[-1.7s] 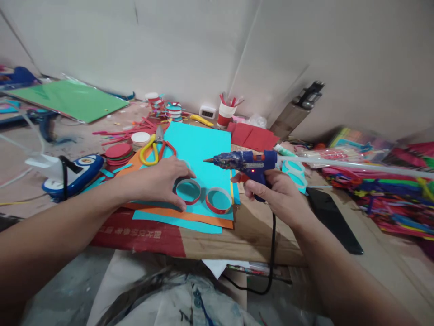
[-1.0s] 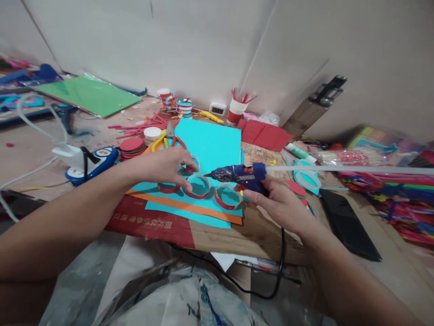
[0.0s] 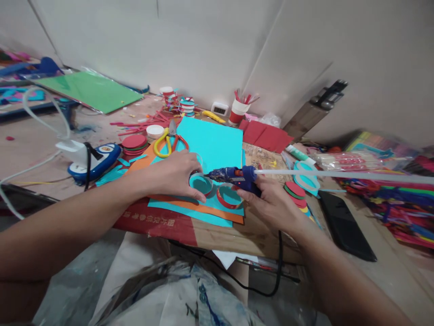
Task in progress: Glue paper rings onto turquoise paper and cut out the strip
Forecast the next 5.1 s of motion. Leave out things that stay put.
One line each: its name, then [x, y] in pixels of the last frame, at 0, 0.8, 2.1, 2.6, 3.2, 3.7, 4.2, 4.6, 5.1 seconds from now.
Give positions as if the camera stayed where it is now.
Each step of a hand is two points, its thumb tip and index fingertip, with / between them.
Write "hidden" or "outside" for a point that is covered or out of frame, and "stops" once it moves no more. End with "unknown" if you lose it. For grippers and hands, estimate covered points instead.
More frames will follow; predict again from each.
blue hot glue gun: [235, 177] [235, 178] [234, 181] [231, 183] [231, 182] [231, 183] [232, 182] [232, 182] [229, 183]
right hand: [236, 189]/[233, 184] [235, 190]/[233, 190] [235, 194]/[236, 197] [235, 194]/[238, 198] [235, 194]/[240, 198] [235, 194]/[239, 198] [236, 194]/[241, 199] [236, 194]/[240, 198] [232, 194]/[230, 194]

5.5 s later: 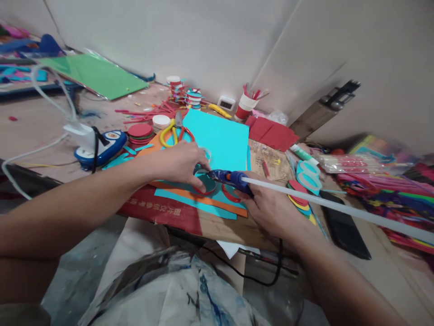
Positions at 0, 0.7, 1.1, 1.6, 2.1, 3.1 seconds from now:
blue hot glue gun: [232, 179] [229, 180] [229, 183] [222, 183] [221, 183] [226, 183]
right hand: [241, 190]/[234, 190] [241, 192]/[233, 191] [245, 197]/[231, 189] [237, 197]/[223, 184] [234, 197]/[223, 184] [237, 194]/[225, 185]

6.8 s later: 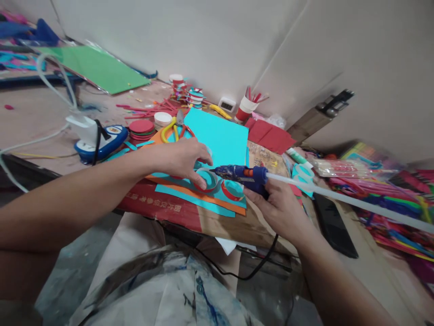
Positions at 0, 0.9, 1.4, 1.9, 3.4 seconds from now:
blue hot glue gun: [245, 177] [264, 178] [278, 186] [266, 189] [267, 189]
left hand: [203, 188]/[209, 167] [213, 173]/[213, 163] [230, 174]/[220, 173] [227, 177]/[218, 176] [200, 137]/[191, 140]
right hand: [241, 187]/[240, 187] [260, 189]/[257, 186] [278, 196]/[279, 204] [266, 198]/[264, 200] [265, 198]/[257, 192]

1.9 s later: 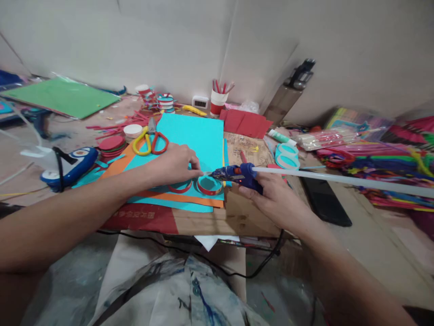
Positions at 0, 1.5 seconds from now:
left hand: [203, 173]/[195, 174] [166, 140]/[161, 145]
right hand: [240, 185]/[240, 188] [238, 185]/[233, 181]

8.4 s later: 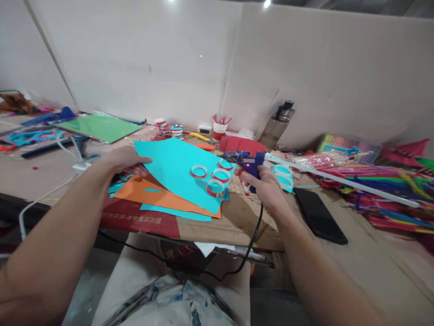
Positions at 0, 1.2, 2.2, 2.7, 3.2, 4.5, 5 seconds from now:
blue hot glue gun: [248, 163] [250, 163] [254, 159] [243, 154] [232, 149] [212, 148] [211, 148]
turquoise paper sheet: [186, 171] [194, 182] [180, 182] [185, 194] [190, 208] stops
red and white paper ring: [221, 177] [227, 177] [221, 160] [213, 160] [203, 160] stops
red and white paper ring: [226, 167] [226, 164] [212, 147] [201, 152] [187, 157] stops
red and white paper ring: [216, 188] [227, 192] [231, 173] [225, 169] [219, 164] hidden hidden
red and white paper ring: [199, 172] [205, 177] [207, 170] stops
left hand: [152, 164]/[145, 173] [196, 163]/[197, 154] [184, 151]/[179, 150] unknown

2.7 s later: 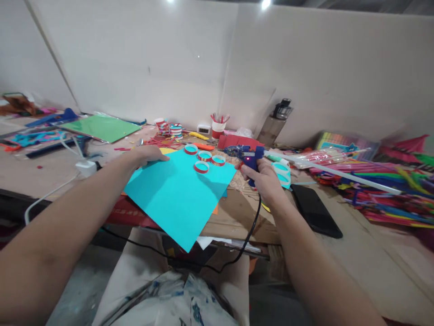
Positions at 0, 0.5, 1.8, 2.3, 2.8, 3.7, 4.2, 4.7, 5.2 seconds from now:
blue hot glue gun: [239, 151] [229, 147] [210, 146] [209, 147] [209, 147] [207, 149] stops
turquoise paper sheet: [183, 191] [189, 205] stops
red and white paper ring: [211, 158] [201, 158] stops
red and white paper ring: [199, 150] [185, 156] stops

